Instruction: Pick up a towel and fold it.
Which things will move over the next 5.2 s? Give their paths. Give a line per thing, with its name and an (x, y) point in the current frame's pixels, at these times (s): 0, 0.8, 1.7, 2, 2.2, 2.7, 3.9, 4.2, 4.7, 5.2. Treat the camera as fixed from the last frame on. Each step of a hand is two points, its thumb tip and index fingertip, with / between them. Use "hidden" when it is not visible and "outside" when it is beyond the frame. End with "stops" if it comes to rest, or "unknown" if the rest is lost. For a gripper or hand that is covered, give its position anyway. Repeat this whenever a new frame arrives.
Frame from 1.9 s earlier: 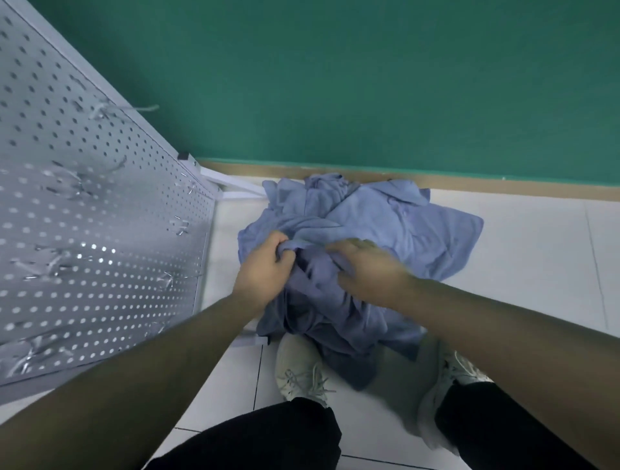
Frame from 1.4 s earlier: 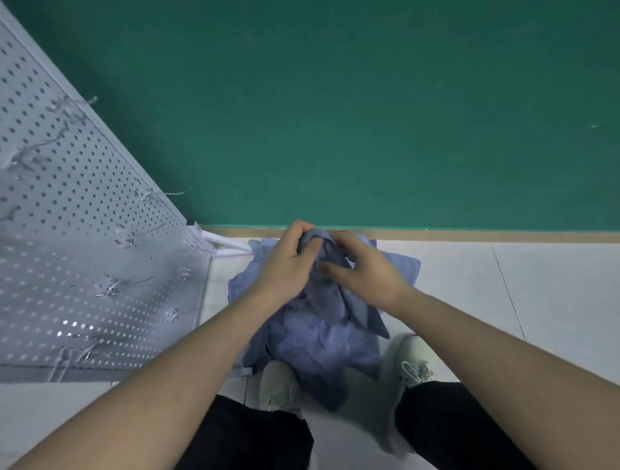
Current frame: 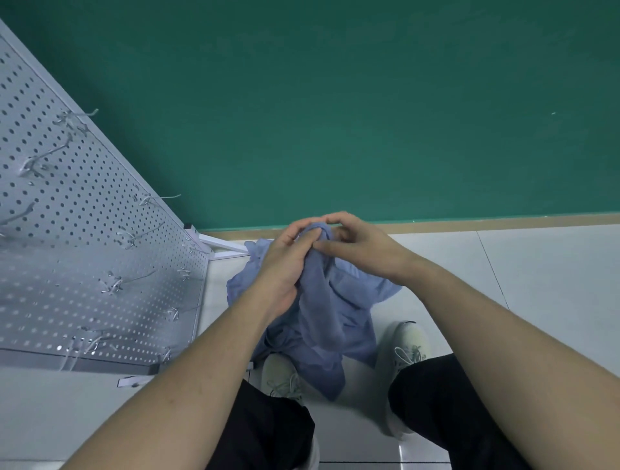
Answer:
blue-purple towel: (322, 296) (333, 287) (340, 265) (334, 259) (328, 263) (330, 278) (337, 270) (333, 269) (327, 270) (346, 271)
left hand: (320, 230)/(325, 223) (330, 240)/(327, 243) (269, 232)/(272, 235) (263, 217)/(272, 227) (282, 214)/(298, 215) (317, 221)/(321, 215) (310, 221)/(323, 228) (301, 214)/(315, 224) (280, 206)/(293, 214) (268, 151)/(275, 168)
right hand: (312, 243)/(314, 230) (348, 212)/(345, 223) (405, 204)/(404, 207) (393, 197)/(400, 202) (360, 205)/(369, 207) (329, 218)/(337, 222) (336, 225)/(335, 201) (327, 236)/(344, 214) (358, 245)/(374, 243) (399, 195)/(426, 190)

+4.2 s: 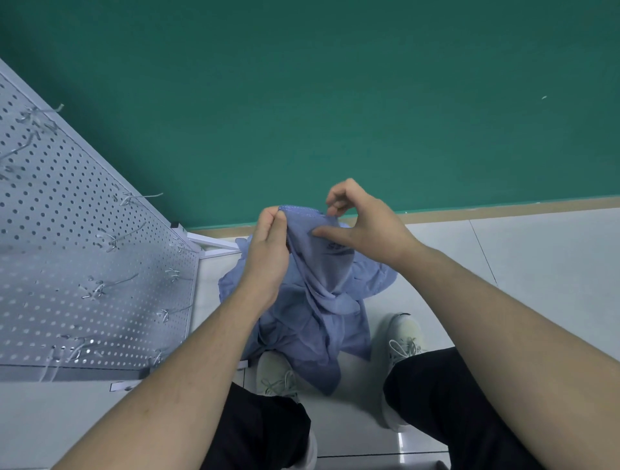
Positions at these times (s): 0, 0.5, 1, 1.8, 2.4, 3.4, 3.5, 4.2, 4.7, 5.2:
blue-purple towel: (320, 266) (314, 267) (329, 271) (310, 334) (446, 305) (377, 397) (342, 370) (429, 348) (357, 390) (460, 355)
left hand: (285, 211)/(299, 220) (263, 203)/(276, 211) (240, 144)/(250, 162) (192, 17)/outside (322, 60)/outside (252, 146)/(229, 64) (255, 153)/(247, 68) (263, 171)/(247, 145) (237, 190)/outside (316, 300)/(351, 205)
right hand: (313, 233)/(330, 209) (345, 241)/(363, 238) (380, 189)/(409, 181) outside unknown

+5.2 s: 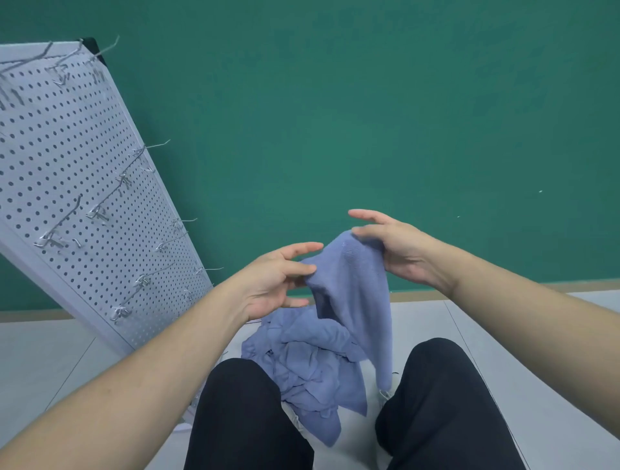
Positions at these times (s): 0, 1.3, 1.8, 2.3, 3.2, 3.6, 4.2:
blue-purple towel: (356, 291) (339, 288) (332, 275) (334, 282) (335, 303) (325, 273) (320, 276)
left hand: (318, 272)/(326, 250) (307, 254)/(307, 231) (297, 227)/(298, 226) (296, 203)/(295, 205) (323, 239)/(308, 242) (317, 224)/(313, 226) (308, 222)/(316, 228)
right hand: (351, 234)/(343, 216) (365, 242)/(355, 219) (363, 217)/(363, 215) (355, 189)/(356, 210) (336, 224)/(355, 232) (328, 221)/(340, 226) (328, 235)/(313, 223)

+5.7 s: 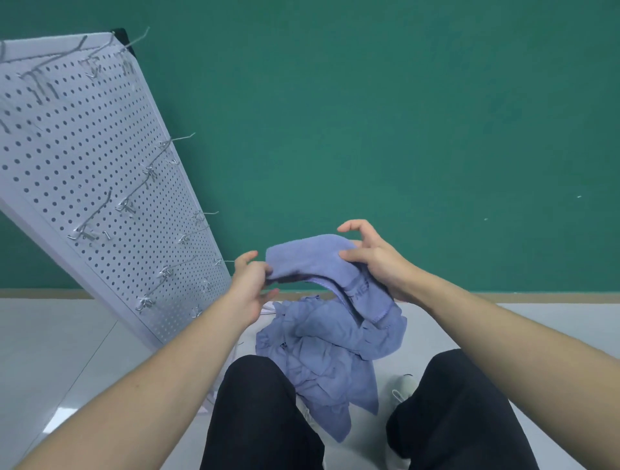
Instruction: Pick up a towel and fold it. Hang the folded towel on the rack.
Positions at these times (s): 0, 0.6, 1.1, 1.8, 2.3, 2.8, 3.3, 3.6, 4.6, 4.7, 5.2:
blue-purple towel: (329, 264) (310, 213) (261, 142) (182, 40) (158, 58) (153, 49) (160, 63) (160, 63) hidden hidden hidden
left hand: (270, 271)/(261, 251) (302, 203)/(301, 206) (246, 130)/(250, 113) (161, 53)/(161, 37) (134, 54)/(132, 35) (161, 77)/(134, 52) (224, 137)/(199, 115) (280, 194)/(277, 176) (319, 318)/(315, 315) (317, 320)/(313, 319) (311, 327)/(310, 330)
right hand: (340, 255)/(338, 235) (325, 199)/(319, 179) (270, 123)/(257, 114) (179, 17)/(170, 4) (156, 39)/(148, 37) (146, 60)/(154, 58) (236, 125)/(240, 125) (320, 189)/(319, 185) (350, 320)/(347, 321) (347, 324)/(343, 324) (342, 330)/(339, 330)

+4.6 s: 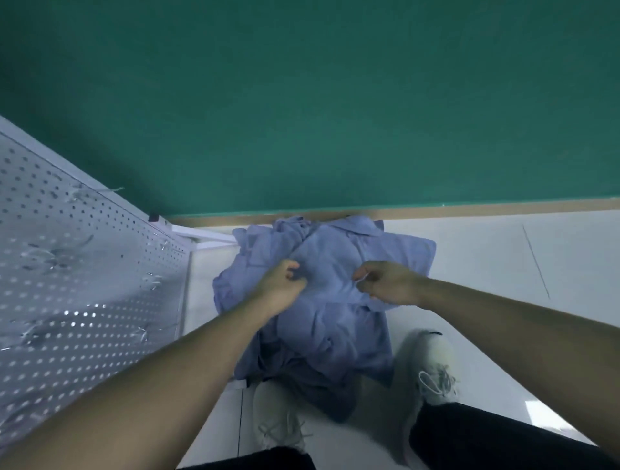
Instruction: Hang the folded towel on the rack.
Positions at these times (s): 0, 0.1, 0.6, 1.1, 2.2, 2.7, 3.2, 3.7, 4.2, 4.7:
blue-purple towel: (329, 266) (329, 266) (320, 267) (327, 271) (339, 339) (348, 328) (329, 354) (356, 331) (369, 315) (362, 304)
left hand: (303, 281)/(296, 269) (299, 277)/(294, 271) (291, 279)/(290, 284) (315, 242)/(313, 244) (282, 277)/(288, 279) (289, 304)/(290, 286) (319, 307)/(324, 302) (302, 305)/(300, 306) (247, 271)/(259, 283) (242, 270)/(248, 268)
right hand: (359, 282)/(353, 280) (353, 283)/(346, 282) (343, 285)/(338, 285) (348, 264)/(338, 228) (366, 340)/(354, 318) (413, 276)/(411, 295) (330, 316)/(327, 313) (434, 266)/(426, 278) (484, 224)/(495, 244) (491, 216)/(503, 240)

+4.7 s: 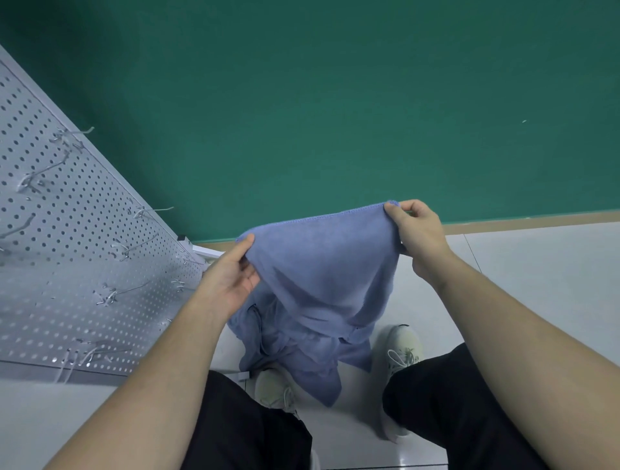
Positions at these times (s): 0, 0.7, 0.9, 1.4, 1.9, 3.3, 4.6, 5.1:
blue-purple towel: (329, 266) (318, 278) (317, 280) (318, 286) (317, 289) (336, 266) (439, 284) (311, 298)
left hand: (257, 239)/(260, 240) (294, 230)/(294, 223) (302, 232)/(302, 225) (311, 240)/(312, 233) (304, 236)/(307, 233) (282, 216)/(282, 221) (368, 233)/(389, 231) (270, 160)/(290, 162)
right hand: (387, 202)/(392, 213) (331, 229)/(340, 232) (322, 232)/(329, 236) (312, 235)/(317, 241) (315, 243)/(299, 238) (359, 212)/(385, 212) (425, 94)/(405, 111) (390, 246)/(379, 265)

